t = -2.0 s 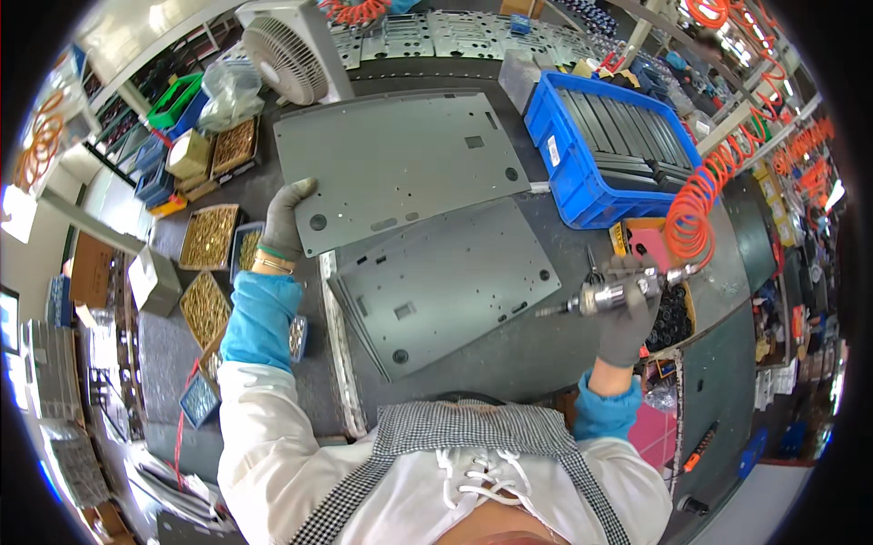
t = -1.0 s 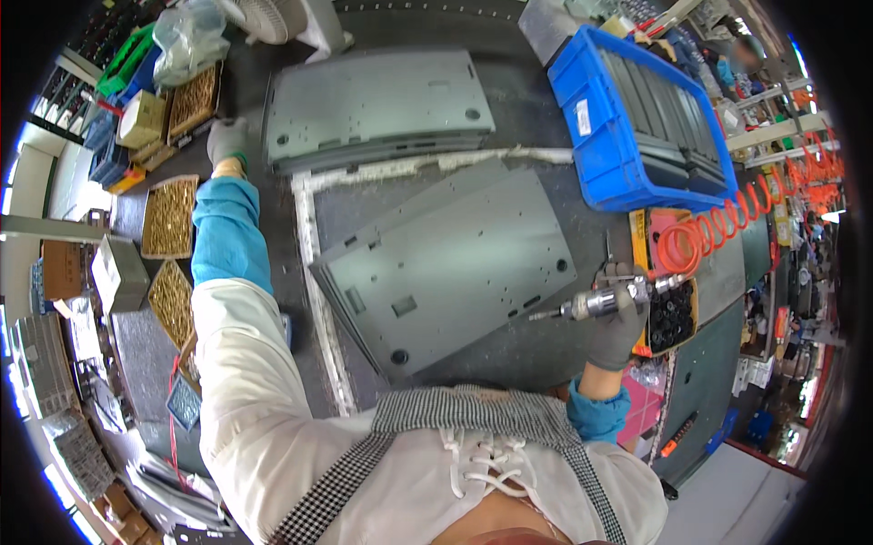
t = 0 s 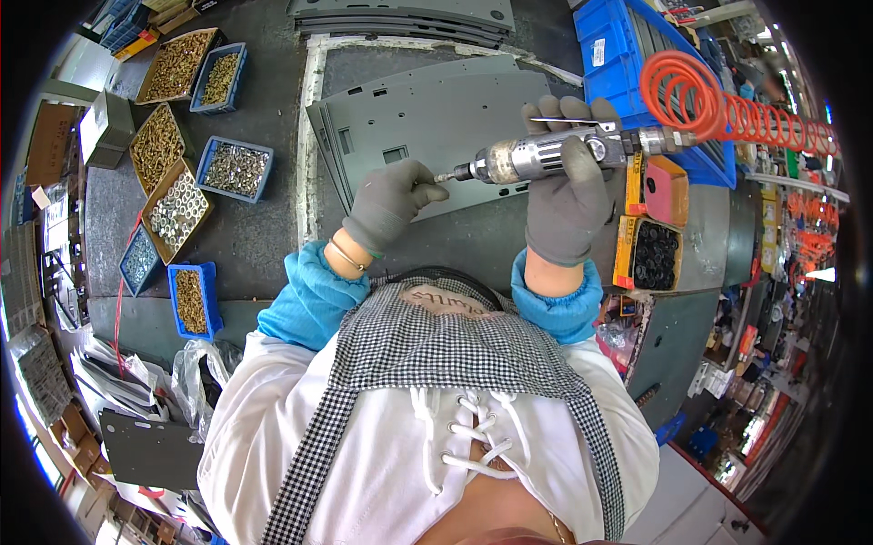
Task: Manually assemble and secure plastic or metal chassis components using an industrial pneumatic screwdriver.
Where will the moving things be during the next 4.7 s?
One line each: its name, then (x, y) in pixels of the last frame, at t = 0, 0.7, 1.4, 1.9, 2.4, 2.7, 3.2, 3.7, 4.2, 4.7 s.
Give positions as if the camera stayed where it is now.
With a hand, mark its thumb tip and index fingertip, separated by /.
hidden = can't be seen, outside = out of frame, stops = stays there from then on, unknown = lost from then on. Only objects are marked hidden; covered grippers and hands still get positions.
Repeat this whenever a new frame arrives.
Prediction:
silver pneumatic screwdriver: (552, 155) (498, 195) (462, 207) (457, 201) (602, 188) (573, 218) (565, 186) (539, 47) (529, 31) (560, 68)
gray metal chassis panel: (439, 139) (439, 139) (439, 139) (442, 136) (436, 142) (427, 149) (414, 78) outside outside outside
left hand: (439, 195)/(428, 184) (414, 230)/(412, 220) (339, 172)/(328, 163) (359, 179)/(337, 168) (331, 174)/(323, 163) (307, 180)/(315, 179) (267, 88)/(296, 91) outside outside (335, 67)/(349, 61)
right hand: (574, 146)/(598, 104) (469, 195)/(491, 151) (416, 215)/(434, 176) (413, 209)/(430, 168) (582, 177)/(607, 141) (567, 208)/(571, 194) (562, 175)/(563, 153) (539, 29)/(537, 27) (523, 19)/(521, 16) (581, 53)/(577, 30)

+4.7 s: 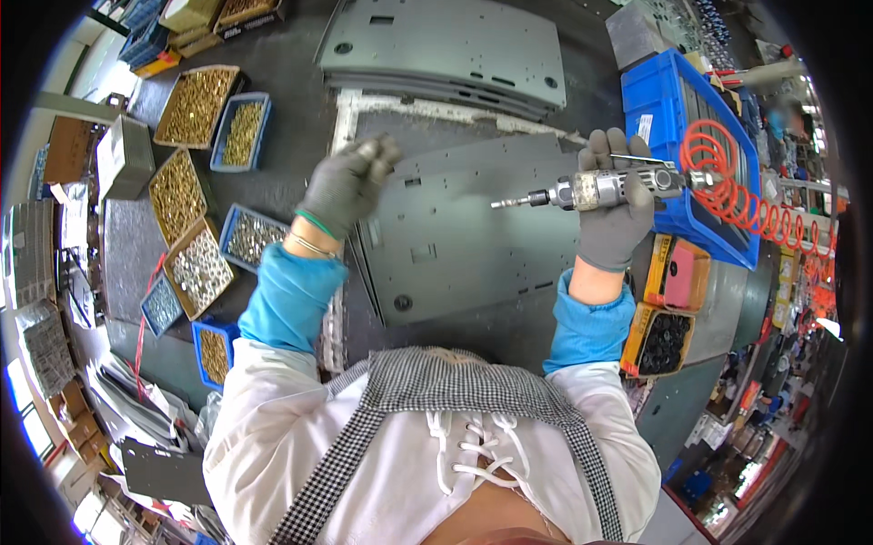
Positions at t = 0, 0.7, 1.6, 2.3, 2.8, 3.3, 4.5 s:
silver pneumatic screwdriver: (607, 188) (540, 308) (487, 338) (475, 348) (603, 334) (564, 332) (574, 458)
gray metal chassis panel: (471, 229) (471, 229) (475, 229) (474, 219) (476, 233) (493, 244) (495, 350)
left hand: (365, 145)/(381, 136) (430, 246)/(443, 242) (382, 273)/(368, 252) (386, 268)/(363, 252) (376, 269)/(366, 250) (413, 287)/(433, 264) outside/(653, 423)
right hand: (633, 179)/(632, 139) (532, 303)/(567, 253) (449, 332)/(475, 301) (435, 341)/(457, 313) (602, 326)/(626, 298) (580, 323)/(580, 300) (525, 461)/(562, 428)

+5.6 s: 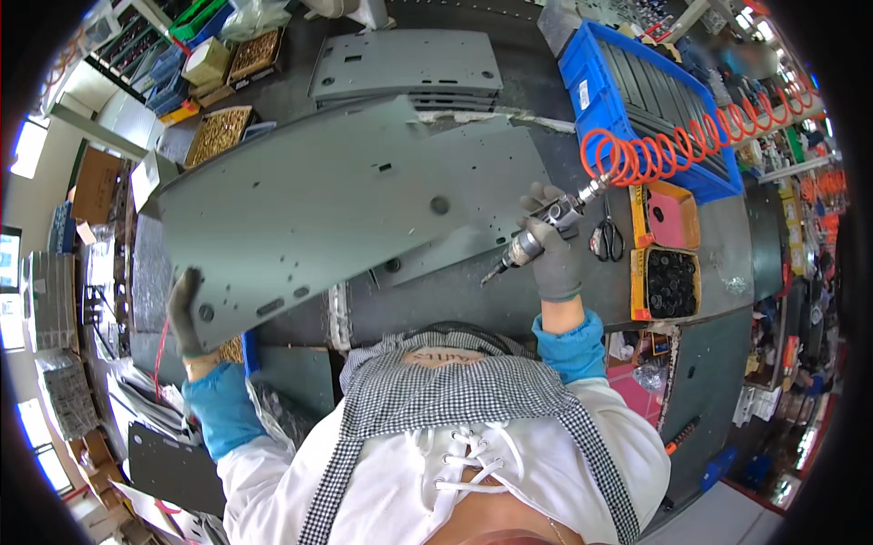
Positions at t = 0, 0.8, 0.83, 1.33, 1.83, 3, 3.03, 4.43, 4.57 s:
silver pneumatic screwdriver: (543, 229) (554, 230) (553, 226) (538, 221) (549, 229) (522, 212) (515, 204) (485, 224) (475, 235)
gray metal chassis panel: (307, 218) (406, 54) (405, 55) (400, 63) stops
left hand: (184, 280)/(196, 263) (321, 49)/(332, 49) (321, 50)/(332, 49) (310, 72)/(311, 59) (322, 128)/(319, 105) (304, 222)/(311, 219) (320, 225)/(328, 222) (409, 264)/(417, 269) (387, 268)/(398, 271)
right hand: (535, 225)/(546, 190) (549, 223)/(564, 203) (547, 221)/(561, 200) (531, 214)/(545, 193) (543, 217)/(554, 191) (502, 206)/(509, 169) (499, 200)/(506, 162) (471, 216)/(479, 186) (445, 237)/(457, 207)

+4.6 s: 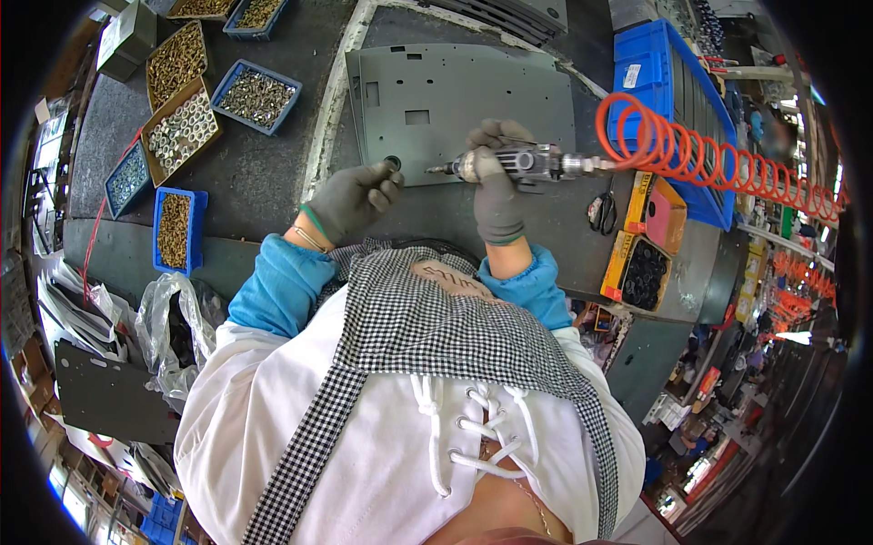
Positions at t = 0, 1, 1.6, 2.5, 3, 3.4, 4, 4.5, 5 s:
silver pneumatic screwdriver: (516, 163) (486, 167) (584, 137) (621, 179) (620, 108) (580, 13) (581, 36) (577, 42) (603, 76)
gray metal chassis panel: (464, 114) (466, 112) (461, 114) (497, 120) (500, 6) outside outside outside outside
left hand: (385, 166)/(396, 173) (375, 128)/(352, 114) (368, 136)/(356, 124) (376, 136)/(356, 124) outside outside outside outside outside
right hand: (481, 153)/(504, 126) (432, 166)/(457, 134) (554, 131)/(568, 110) (606, 179)/(607, 169) (611, 96)/(612, 90) outside/(570, 4) (576, 19)/(574, 24) (565, 31)/(564, 32) (606, 68)/(594, 61)

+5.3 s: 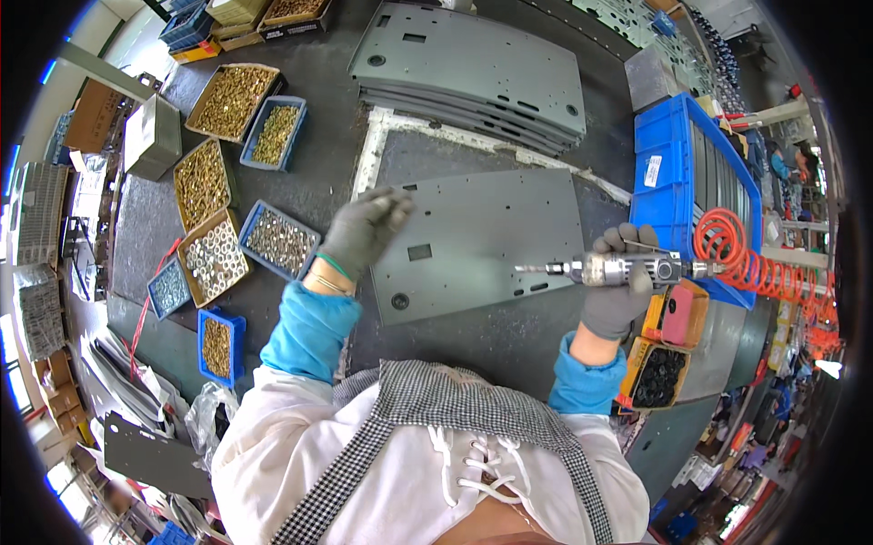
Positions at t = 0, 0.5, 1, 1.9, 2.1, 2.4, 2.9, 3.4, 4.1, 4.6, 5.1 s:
silver pneumatic screwdriver: (621, 268) (560, 351) (534, 366) (476, 328) (461, 328) (466, 328) (460, 326) (470, 331) hidden (811, 162) (811, 162)
left hand: (383, 199)/(394, 188) (431, 272)/(450, 274) (436, 278)/(443, 298) (397, 292)/(409, 276) (404, 291)/(406, 272) (413, 283)/(414, 276) (302, 235)/(309, 226) (300, 232)/(293, 213) (345, 265)/(342, 253) (381, 257)/(365, 241) (387, 253)/(392, 233)
right hand: (639, 267)/(641, 224) (580, 322)/(607, 272) (543, 329)/(570, 286) (437, 310)/(457, 281) (430, 311)/(447, 285) (432, 310)/(448, 284) (429, 309)/(445, 282) (430, 323)/(445, 290) unknown

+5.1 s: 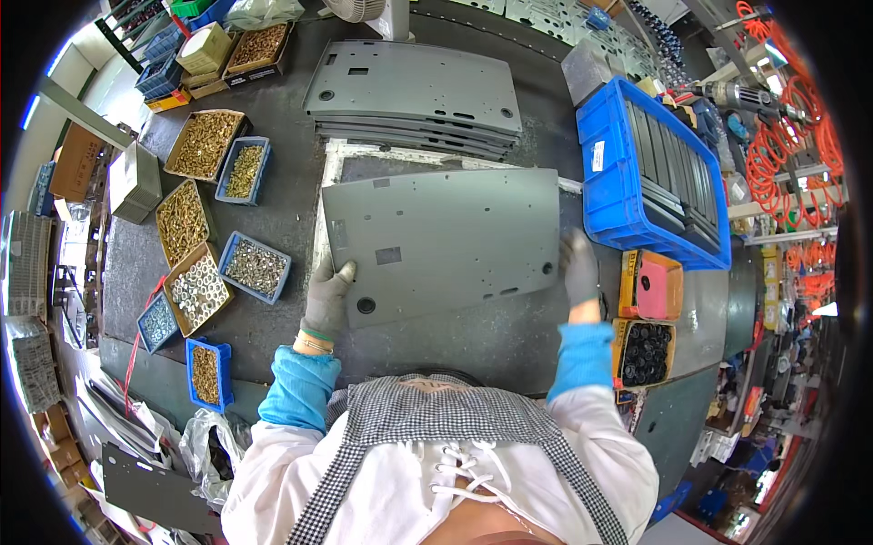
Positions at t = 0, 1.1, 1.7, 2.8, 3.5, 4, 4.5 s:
gray metal chassis panel: (443, 241) (433, 75) (418, 83) (420, 87) (408, 95) (398, 102) (397, 110)
stack of gray metal panels: (412, 134) (412, 134) (412, 134) (393, 122) (388, 120) (382, 125) (389, 133)
left hand: (351, 266)/(354, 249) (327, 52)/(340, 68) (310, 77)/(301, 69) (418, 129)/(373, 139) (403, 112)/(406, 121) (412, 108)/(426, 112) (429, 113)/(445, 117)
right hand: (570, 239)/(562, 231) (426, 95)/(410, 77) (388, 116)/(369, 98) (399, 35)/(408, 56) (398, 46)/(410, 62) (397, 49)/(411, 63) (455, 67)/(465, 52)

